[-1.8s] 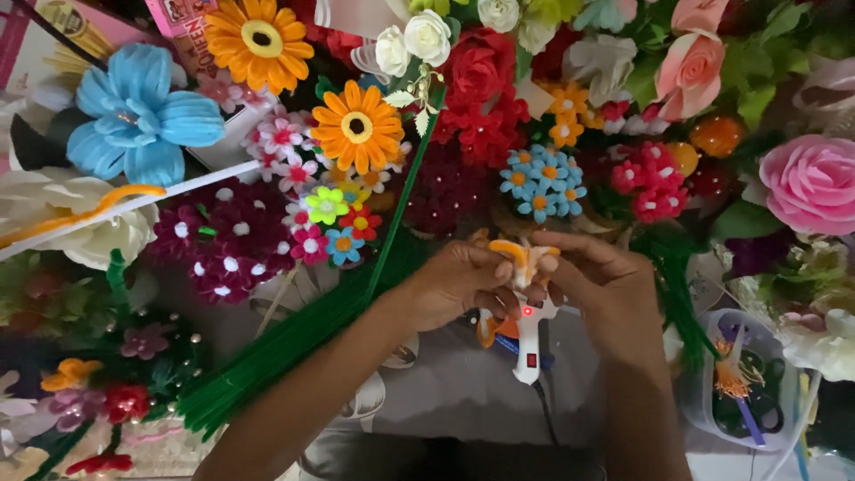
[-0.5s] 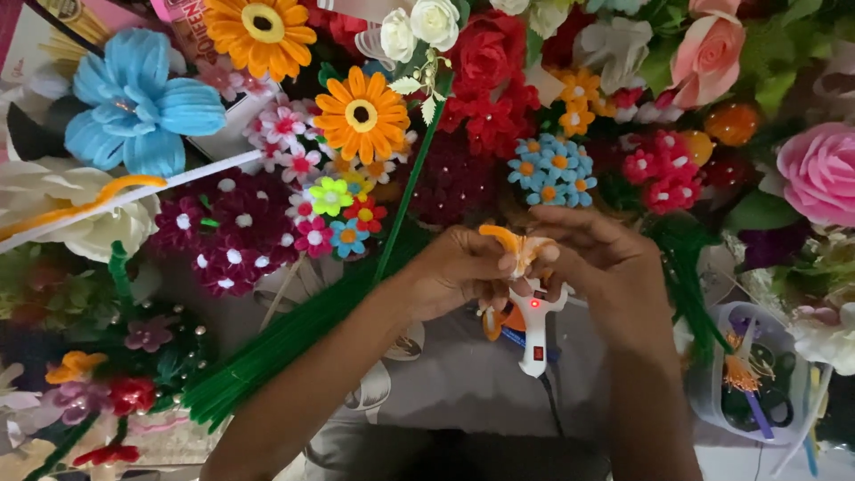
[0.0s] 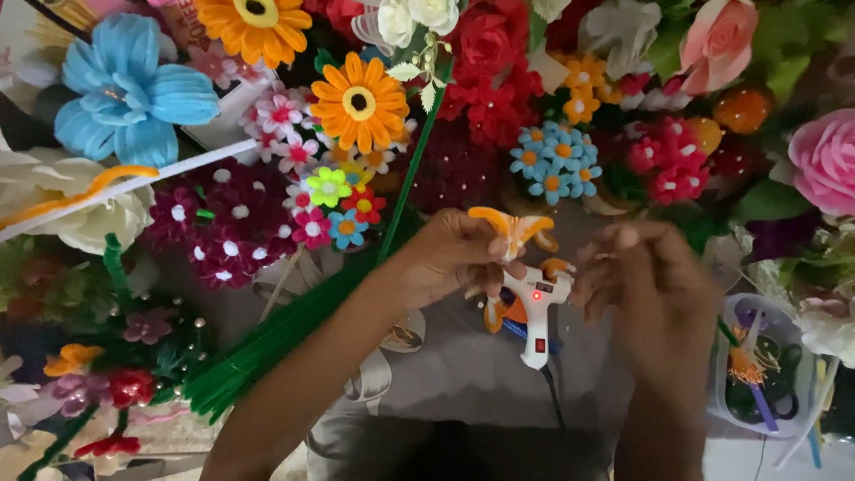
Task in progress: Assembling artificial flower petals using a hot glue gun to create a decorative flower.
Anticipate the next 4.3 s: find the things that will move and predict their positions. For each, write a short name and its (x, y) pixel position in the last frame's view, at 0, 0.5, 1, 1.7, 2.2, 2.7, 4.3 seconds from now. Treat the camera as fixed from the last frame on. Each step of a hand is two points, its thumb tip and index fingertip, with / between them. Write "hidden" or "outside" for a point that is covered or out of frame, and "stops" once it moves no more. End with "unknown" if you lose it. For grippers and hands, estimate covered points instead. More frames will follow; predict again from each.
orange and white pipe-cleaner flower: (513, 230) (504, 219) (504, 217) (496, 212) (498, 214) (502, 209) (538, 249)
orange and white petal piece: (493, 314) (493, 314) (493, 314) (491, 321) (485, 322) (521, 314) hidden
left hand: (504, 245)/(506, 260) (499, 235)/(510, 246) (499, 232)/(491, 250) (494, 228)/(482, 247) (496, 230)/(491, 246) (503, 230)/(508, 239) (539, 267)/(532, 240)
right hand: (623, 233)/(600, 245) (541, 317)/(537, 314) (505, 302)/(509, 307) (521, 310)/(495, 309) (518, 301)/(502, 302) (547, 327)/(551, 298) (546, 269)/(553, 251)

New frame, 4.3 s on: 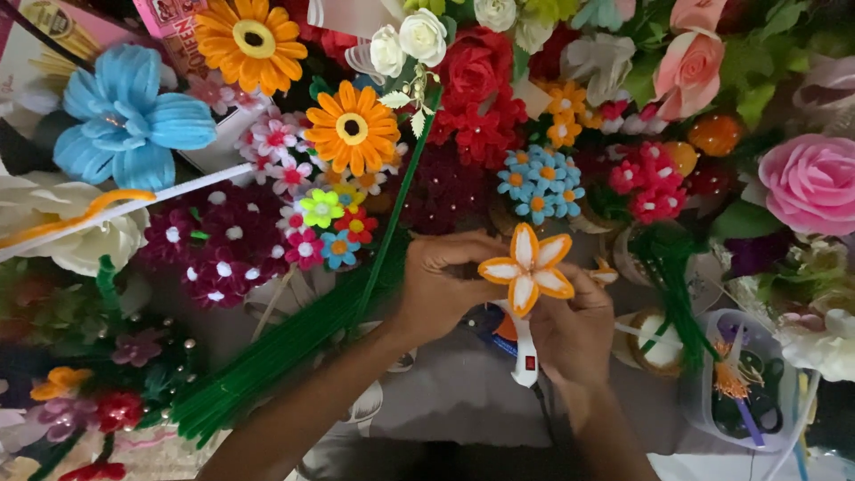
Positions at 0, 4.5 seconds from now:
left hand: (527, 285)/(520, 258) (540, 263)/(532, 243)

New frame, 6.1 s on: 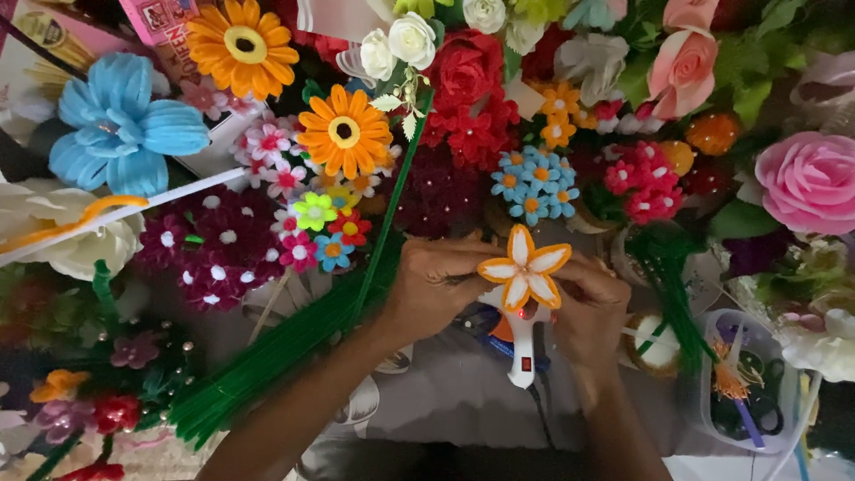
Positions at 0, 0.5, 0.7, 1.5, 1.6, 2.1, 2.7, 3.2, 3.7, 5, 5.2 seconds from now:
orange and white pipe-cleaner flower: (524, 269) (521, 270) (522, 269) (525, 265) (525, 267) (521, 267) (519, 267) (518, 268) (517, 270) (521, 245) (520, 245)
left hand: (528, 269)/(520, 251) (523, 269)/(515, 252) (522, 265)/(517, 249) (518, 261)/(518, 250) (518, 261)/(519, 251) (510, 258)/(515, 252) (501, 257)/(513, 251) (519, 281)/(512, 270) (515, 262)/(513, 273) (507, 257)/(516, 261) (501, 265)/(504, 271)
right hand: (540, 275)/(533, 263) (539, 277)/(534, 263) (536, 278)/(533, 265) (543, 276)/(540, 262) (544, 275)/(542, 262) (543, 271)/(539, 261) (538, 267)/(534, 257) (534, 269)/(532, 255) (531, 278)/(528, 264) (531, 259)/(526, 254) (529, 261)/(527, 258)

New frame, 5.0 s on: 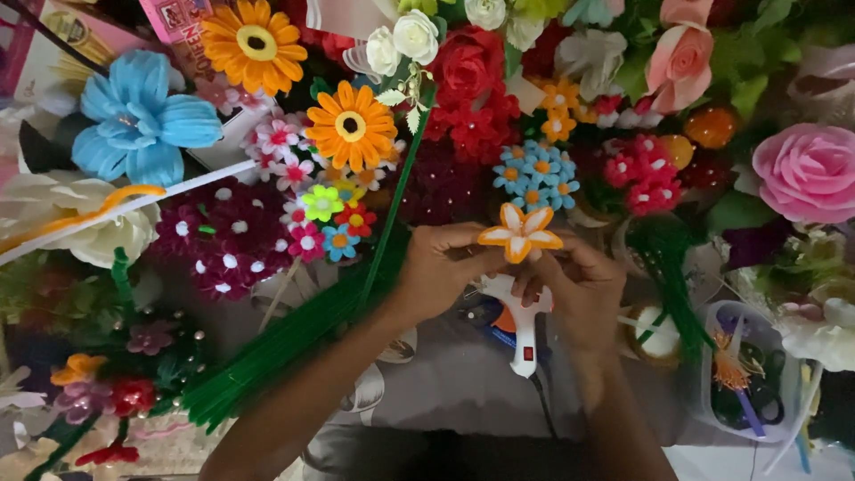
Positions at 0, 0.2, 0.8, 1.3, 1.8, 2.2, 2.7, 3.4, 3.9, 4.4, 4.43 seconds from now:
orange and white pipe-cleaner flower: (521, 234) (520, 233) (518, 229) (517, 237) (520, 247) (526, 254) (523, 261) (521, 245) (533, 250) (522, 257) (523, 258)
left hand: (508, 245)/(516, 249) (502, 251)/(504, 257) (502, 254)/(506, 273) (514, 244)/(511, 242) (516, 238)/(516, 249) (522, 265)/(521, 248) (519, 258)/(522, 253) (512, 238)/(517, 236) (525, 248)/(517, 243) (500, 231)/(506, 225) (497, 228)/(505, 225)
right hand: (531, 248)/(527, 244) (530, 250)/(528, 247) (525, 248)/(524, 247) (530, 254)/(531, 240) (532, 253)/(531, 247) (538, 263)/(537, 255) (538, 267)/(538, 258) (529, 265)/(531, 250) stops

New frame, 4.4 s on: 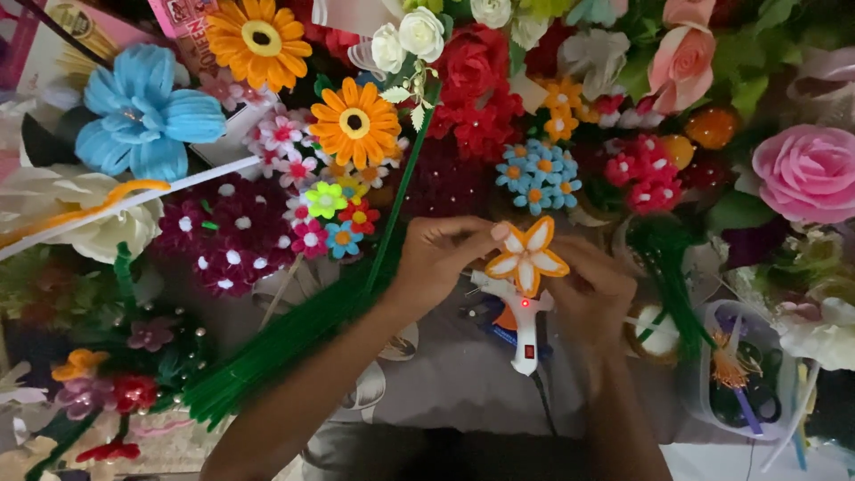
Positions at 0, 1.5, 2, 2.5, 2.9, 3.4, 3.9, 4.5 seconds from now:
orange and white pipe-cleaner flower: (526, 255) (530, 262) (530, 263) (533, 261) (532, 261) (535, 254) (543, 249) (533, 243)
left hand: (501, 226)/(509, 223) (513, 236)/(513, 233) (513, 237)/(511, 237) (513, 235)/(511, 238) (513, 235)/(512, 236) (510, 223)/(517, 216) (517, 264)/(530, 235) (517, 252)/(524, 240)
right hand: (533, 258)/(536, 247) (532, 266)/(534, 259) (531, 269)/(530, 260) (536, 267)/(534, 257) (534, 267)/(532, 259) (538, 259)/(545, 250) (544, 251)/(554, 253) (523, 255)/(541, 262)

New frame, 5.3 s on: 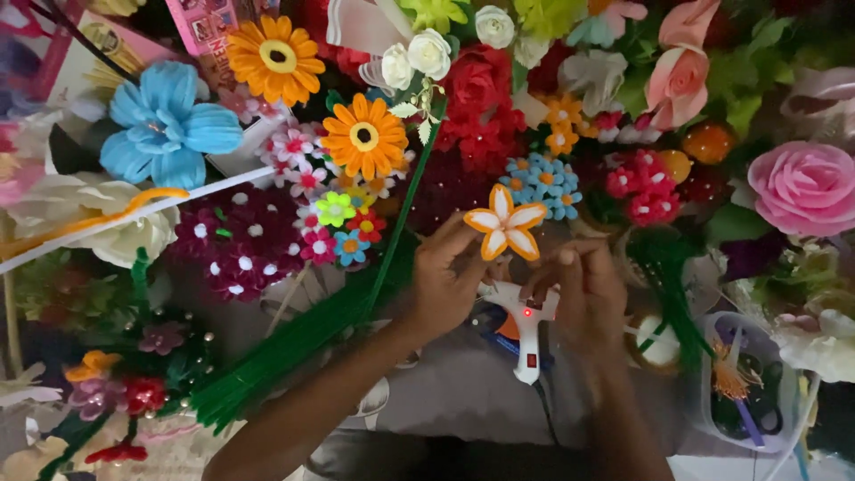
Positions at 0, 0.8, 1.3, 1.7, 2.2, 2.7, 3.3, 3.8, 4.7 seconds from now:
orange and white pipe-cleaner flower: (505, 224) (497, 221) (502, 227) (504, 226) (524, 248) (561, 278) (652, 258) stops
left hand: (492, 240)/(501, 220) (495, 240)/(497, 221) (496, 241)/(497, 224) (498, 242)/(496, 228) (508, 253)/(516, 241) (537, 282)/(537, 258) (535, 282)/(540, 256) (536, 281)/(536, 269) (522, 263)/(525, 257)
right hand: (574, 250)/(554, 260) (550, 255)/(530, 293) (541, 254)/(529, 266) (548, 262)/(542, 262) (582, 266)/(565, 254) (590, 291)/(592, 269) (669, 260)/(669, 258) (700, 269)/(712, 249) (532, 257)/(529, 240)

